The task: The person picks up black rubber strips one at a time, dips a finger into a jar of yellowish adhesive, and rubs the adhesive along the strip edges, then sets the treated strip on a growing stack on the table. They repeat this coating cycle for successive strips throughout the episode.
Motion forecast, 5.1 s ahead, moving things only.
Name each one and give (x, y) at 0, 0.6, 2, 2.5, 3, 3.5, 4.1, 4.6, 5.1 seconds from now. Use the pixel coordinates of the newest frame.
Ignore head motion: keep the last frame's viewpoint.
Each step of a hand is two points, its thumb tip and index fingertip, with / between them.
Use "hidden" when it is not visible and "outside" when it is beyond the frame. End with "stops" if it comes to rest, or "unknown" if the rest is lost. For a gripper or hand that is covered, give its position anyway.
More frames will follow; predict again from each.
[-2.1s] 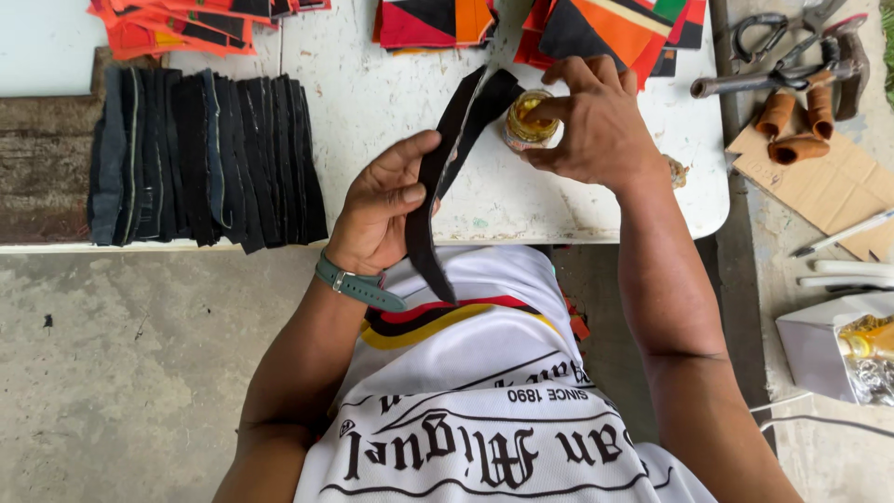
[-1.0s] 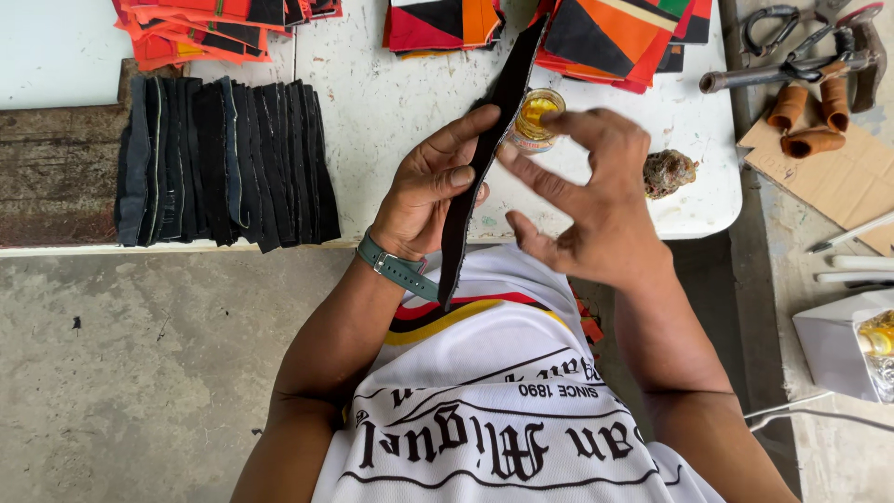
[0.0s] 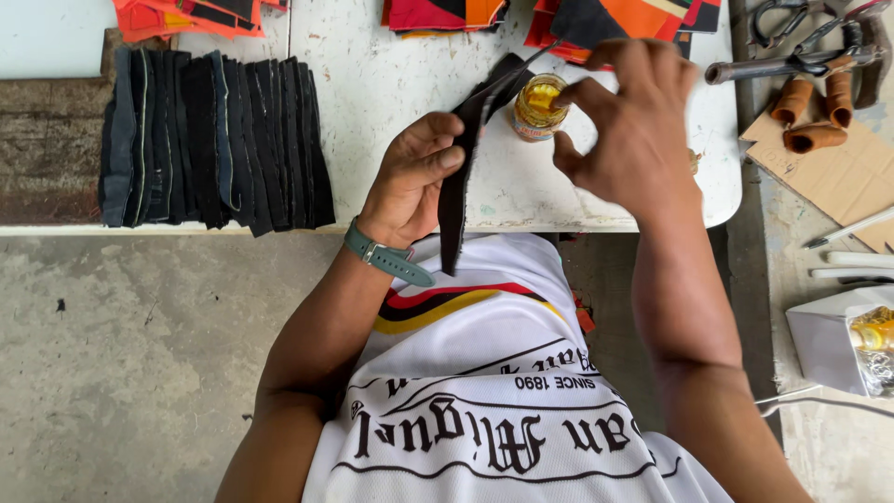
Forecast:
black rubber strip: (461, 147) (467, 129) (471, 124) (460, 130) (464, 126) (455, 102) (443, 99) (455, 103) (463, 101)
left hand: (460, 156)/(465, 118) (448, 167)/(465, 109) (452, 174)/(462, 117) (456, 163)/(454, 131) (450, 168)/(455, 132) (473, 176)/(457, 91) (462, 172)/(434, 62) (463, 189)/(451, 65) (457, 194)/(465, 73)
right hand: (561, 146)/(560, 105) (527, 194)/(532, 121) (492, 224)/(485, 172) (499, 228)/(494, 172) (498, 215)/(487, 157) (493, 237)/(484, 144) (508, 232)/(492, 202) (500, 242)/(490, 214) (503, 262)/(473, 235)

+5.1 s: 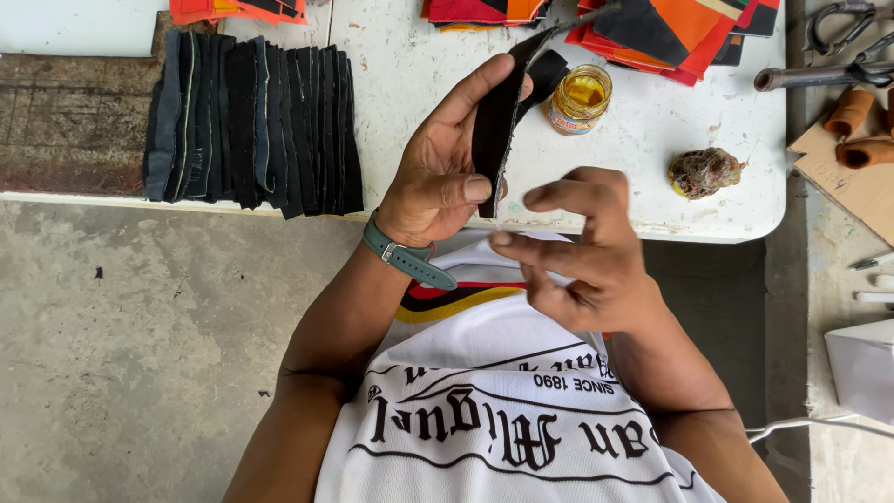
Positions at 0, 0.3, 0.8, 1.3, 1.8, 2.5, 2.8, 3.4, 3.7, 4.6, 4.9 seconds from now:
black rubber strip: (501, 95) (516, 105) (522, 109) (510, 114) (510, 103) (255, 43) hidden hidden hidden hidden hidden
black rubber strip: (542, 77) (542, 77) (542, 77) (542, 77) (542, 77) (542, 77) (542, 77) (542, 77) (542, 77) (481, 95) (495, 88)
left hand: (488, 189)/(505, 67) (482, 207)/(516, 77) (496, 220)/(515, 95) (521, 197)/(510, 92) (515, 205)/(519, 111) (244, 60)/(219, 58) unknown
right hand: (529, 261)/(502, 231) (538, 215)/(515, 168) (581, 176)/(585, 113) (542, 210)/(600, 113) (530, 193)/(614, 80) (542, 232)/(604, 111) (548, 240)/(603, 125) (601, 148)/(611, 86) (576, 144)/(583, 101) (590, 160)/(596, 103) (595, 159)/(601, 108)

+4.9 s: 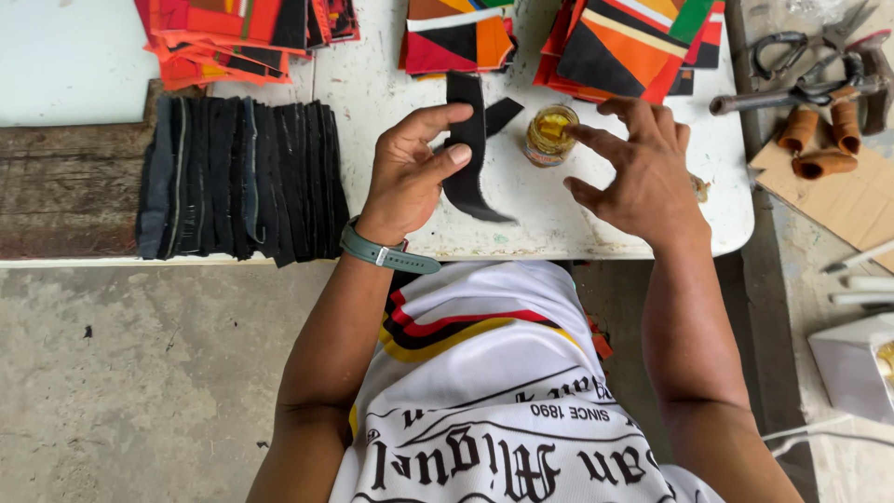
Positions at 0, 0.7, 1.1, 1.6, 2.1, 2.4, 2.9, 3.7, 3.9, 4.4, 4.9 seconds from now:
black rubber strip: (465, 151) (483, 247) (478, 255) (474, 249) (475, 236) (475, 226) (460, 202) (476, 199) (473, 189) (433, 191) (455, 169)
left hand: (464, 156)/(461, 116) (493, 199)/(503, 143) (491, 197)/(501, 142) (483, 190)/(490, 151) (483, 205)/(502, 139) (472, 205)/(485, 158) (458, 190)/(465, 158) (474, 196)/(486, 142) (470, 184)/(478, 146) (434, 200)/(433, 163) (442, 209)/(449, 155)
right hand: (571, 188)/(572, 141) (543, 227)/(548, 149) (533, 242)/(534, 175) (512, 260)/(507, 200) (510, 261)/(507, 204) (537, 234)/(537, 192) (562, 157)/(565, 134) (510, 241)/(505, 189) (498, 265)/(483, 224) (551, 166)/(557, 127) (569, 186)/(574, 145)

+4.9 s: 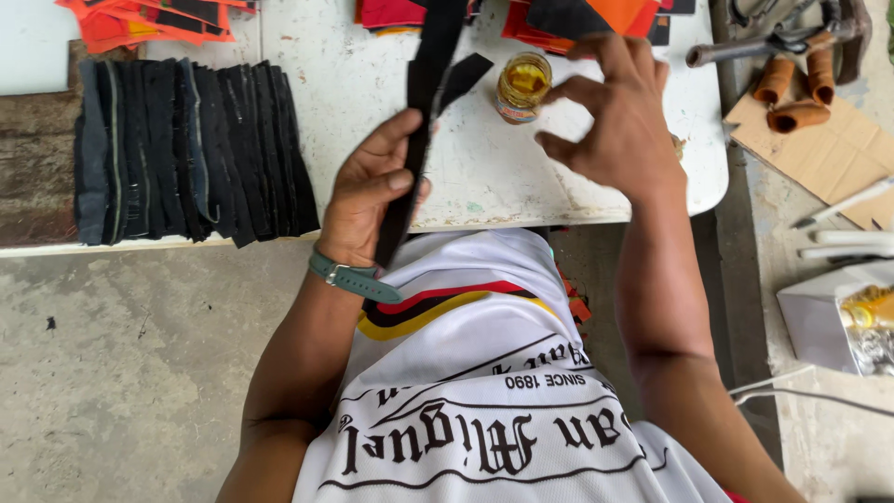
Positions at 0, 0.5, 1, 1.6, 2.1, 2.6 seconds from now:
black rubber strip: (419, 133) (458, 136) (453, 111) (448, 105) (436, 96) (445, 107)
left hand: (409, 177)/(414, 117) (449, 177)/(457, 107) (440, 174)/(445, 118) (451, 190)/(442, 98) (449, 178)/(428, 68) (448, 183)/(441, 79)
right hand: (542, 148)/(546, 103) (494, 233)/(481, 164) (479, 236)/(470, 156) (495, 236)/(471, 165) (502, 205)/(467, 166) (497, 205)/(478, 160)

